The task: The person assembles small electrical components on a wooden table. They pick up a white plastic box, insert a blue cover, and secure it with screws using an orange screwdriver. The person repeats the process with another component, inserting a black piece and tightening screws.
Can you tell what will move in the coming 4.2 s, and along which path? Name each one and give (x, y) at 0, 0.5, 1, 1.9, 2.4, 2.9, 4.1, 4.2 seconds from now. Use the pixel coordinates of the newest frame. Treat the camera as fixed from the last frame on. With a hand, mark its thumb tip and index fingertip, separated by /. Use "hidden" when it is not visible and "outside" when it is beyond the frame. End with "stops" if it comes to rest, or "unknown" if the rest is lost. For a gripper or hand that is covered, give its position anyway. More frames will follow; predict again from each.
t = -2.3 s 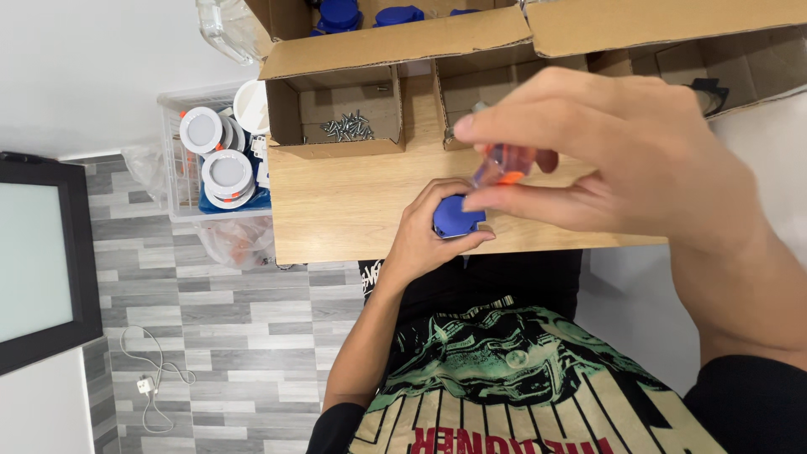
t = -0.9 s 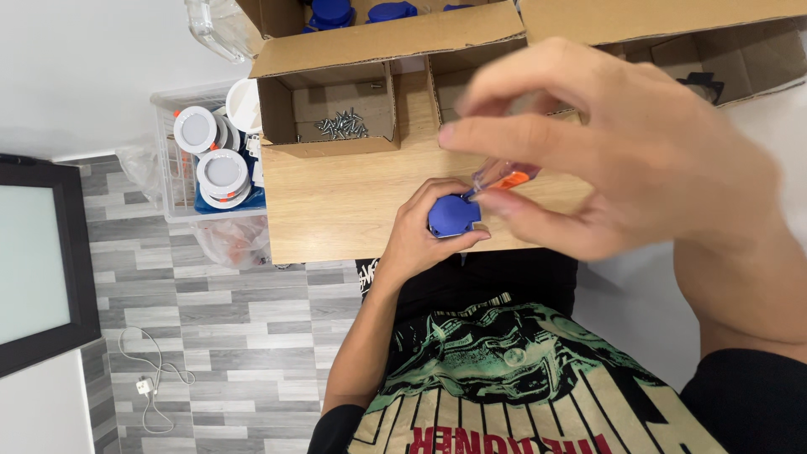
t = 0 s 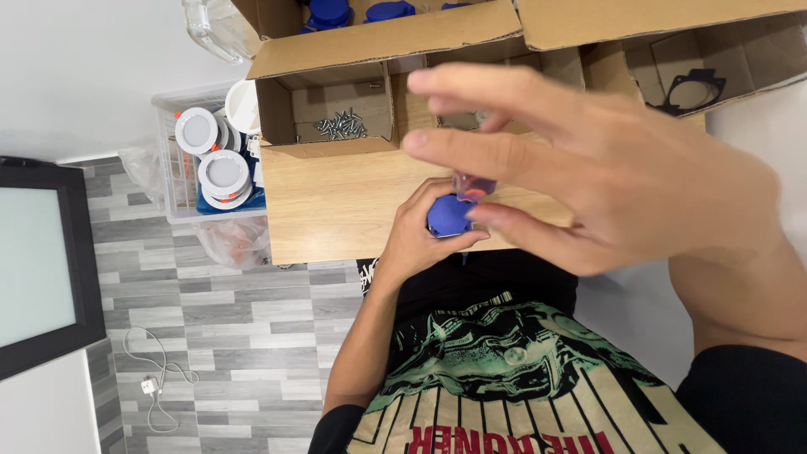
orange-handled screwdriver: (473, 187) (500, 186) (502, 206) (495, 215) (480, 202) (492, 210) (488, 203) (486, 199)
right hand: (472, 204)/(420, 149) (439, 203)/(497, 156) (526, 211)/(441, 198) (509, 212)/(428, 184) (415, 218)/(449, 155) (501, 224)/(438, 197) (487, 218)/(471, 182) (472, 228)/(479, 192)

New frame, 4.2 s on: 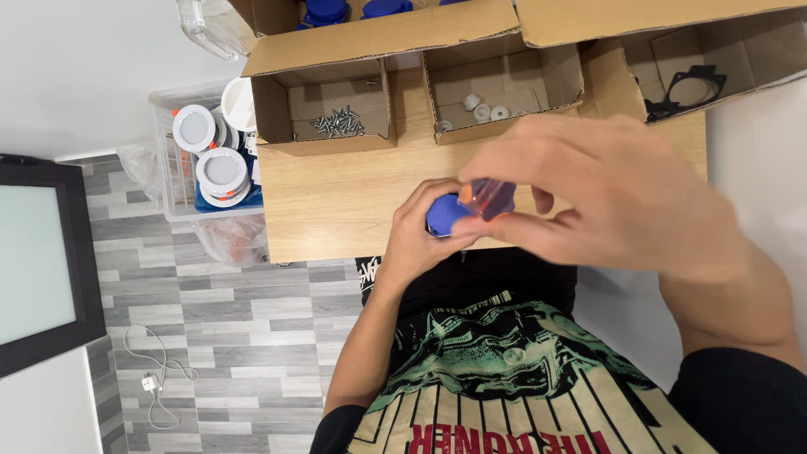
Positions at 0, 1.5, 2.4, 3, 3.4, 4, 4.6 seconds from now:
orange-handled screwdriver: (483, 198) (407, 82) (588, 175) (586, 188) (599, 197) (615, 203) (554, 200)
small silver screw: hidden (336, 90) (409, 200) (408, 210) (433, 220) (480, 214) (474, 211)
left hand: (483, 230)/(464, 189) (485, 235)/(451, 185) (419, 208)/(418, 184) (417, 214)/(411, 204) (439, 226)/(433, 215) (459, 247)/(470, 206) (490, 255)/(470, 200)
right hand: (469, 227)/(476, 191) (422, 96)/(437, 59) (664, 172)/(698, 149) (663, 191)/(704, 160) (675, 204)/(725, 160) (655, 220)/(734, 135) (532, 235)/(579, 144)

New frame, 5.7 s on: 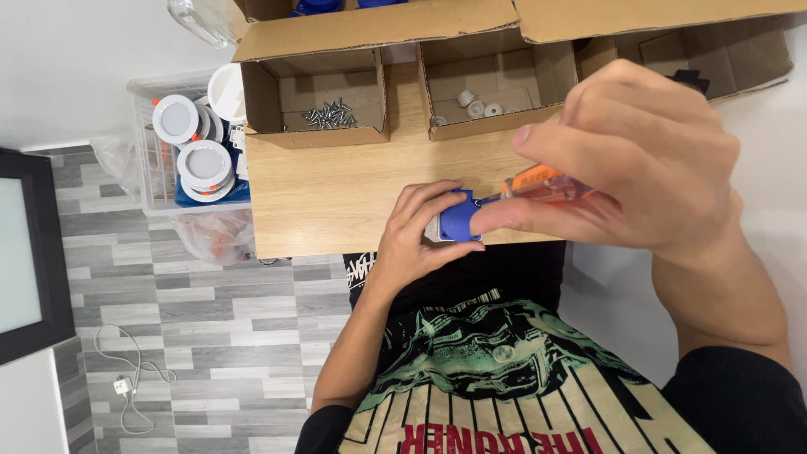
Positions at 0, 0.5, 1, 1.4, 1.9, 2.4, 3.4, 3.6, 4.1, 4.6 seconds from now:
orange-handled screwdriver: (530, 185) (533, 184) (513, 172) (522, 180) (521, 187) (521, 188) (533, 189) (527, 189) (525, 191) (522, 183)
right hand: (477, 226)/(519, 139) (513, 203)/(514, 134) (527, 182)/(483, 120) (494, 201)/(506, 134) (548, 197)/(487, 163) (489, 207)/(504, 151) (480, 183)/(513, 146) (479, 206)/(514, 143) (503, 225)/(517, 180) (471, 208)/(513, 142)

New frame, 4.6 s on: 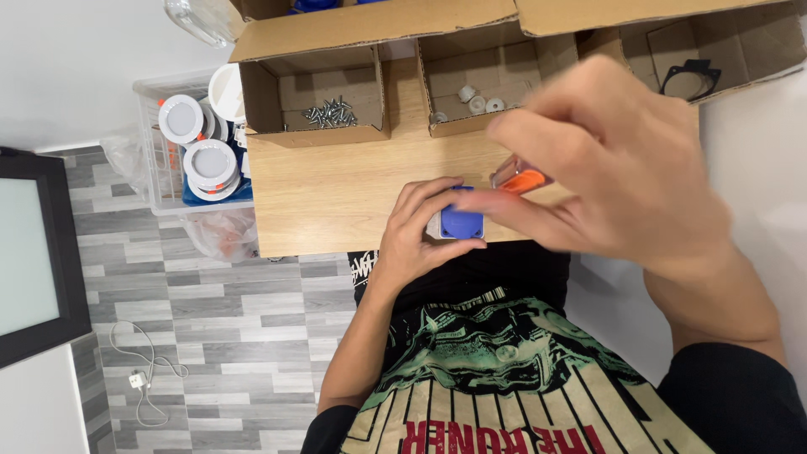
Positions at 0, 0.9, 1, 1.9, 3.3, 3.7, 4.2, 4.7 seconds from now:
orange-handled screwdriver: (517, 178) (518, 198) (516, 185) (521, 215) (468, 104) (426, 87) (404, 92) (448, 99)
small silver screw: hidden hidden hidden hidden hidden hidden (328, 76) (322, 60)
left hand: (485, 246)/(464, 192) (486, 246)/(466, 193) (487, 245)/(466, 193) (491, 245)/(459, 198) (488, 230)/(459, 197) (466, 223)/(461, 184) (467, 217)/(464, 179) (474, 223)/(466, 181)
right hand: (465, 204)/(508, 136) (444, 215)/(512, 170) (477, 226)/(493, 149) (525, 222)/(466, 188) (515, 126)/(571, 96) (440, 109)/(461, 102) (421, 110)/(439, 116) (482, 123)/(514, 116)

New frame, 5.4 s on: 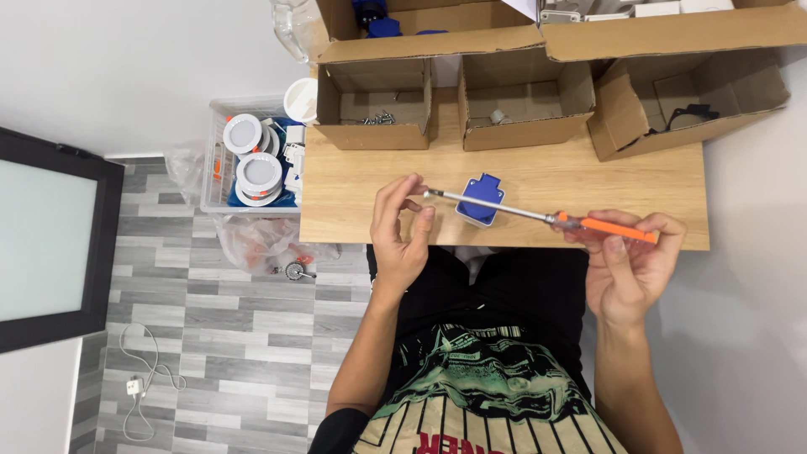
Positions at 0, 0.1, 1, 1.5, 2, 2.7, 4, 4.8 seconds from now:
orange-handled screwdriver: (560, 221) (556, 230) (559, 231) (557, 244) (575, 241) (626, 192) (585, 172) (583, 172)
small silver screw: (426, 193) (422, 209) (433, 217) (427, 224) (436, 224) (502, 204) (508, 180) (507, 183)
left hand: (428, 206)/(417, 177) (431, 211)/(424, 187) (426, 215)/(433, 207) (425, 224)/(433, 217) (435, 226)/(445, 214) (489, 219)/(490, 181) (498, 226)/(492, 182) (499, 228)/(492, 184)
right hand: (612, 236)/(639, 229) (609, 244)/(636, 236) (611, 236)/(633, 224) (608, 253)/(624, 240) (622, 252)/(650, 233) (685, 208)/(735, 132) (538, 184)/(605, 121) (545, 207)/(606, 134)

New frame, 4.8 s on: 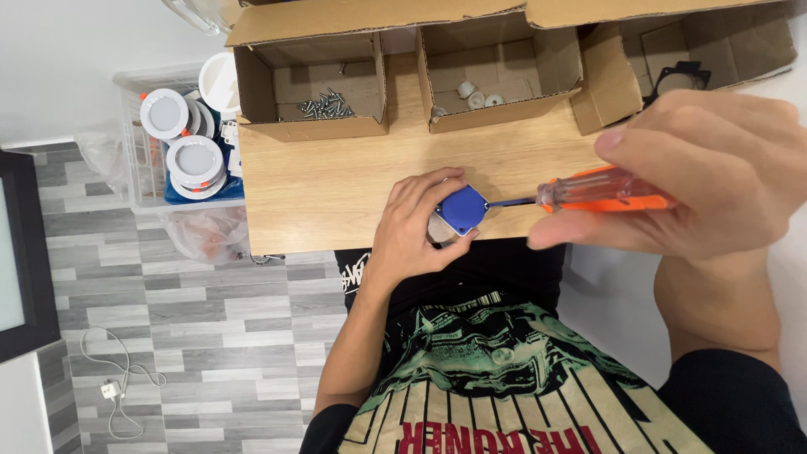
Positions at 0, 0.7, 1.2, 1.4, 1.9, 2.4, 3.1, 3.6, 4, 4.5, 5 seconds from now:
orange-handled screwdriver: (577, 193) (575, 187) (577, 198) (573, 187) (570, 194) (569, 190) (559, 183) (561, 191) (565, 192) (557, 208) (557, 201)
right hand: (533, 235)/(605, 144) (526, 214)/(591, 135) (606, 205)/(548, 168) (569, 212)/(566, 143) (573, 212)/(556, 158) (520, 217)/(573, 147) (533, 207)/(562, 120) (577, 208)/(540, 155) (517, 223)/(568, 146) (589, 216)/(530, 192) (499, 222)/(558, 172)

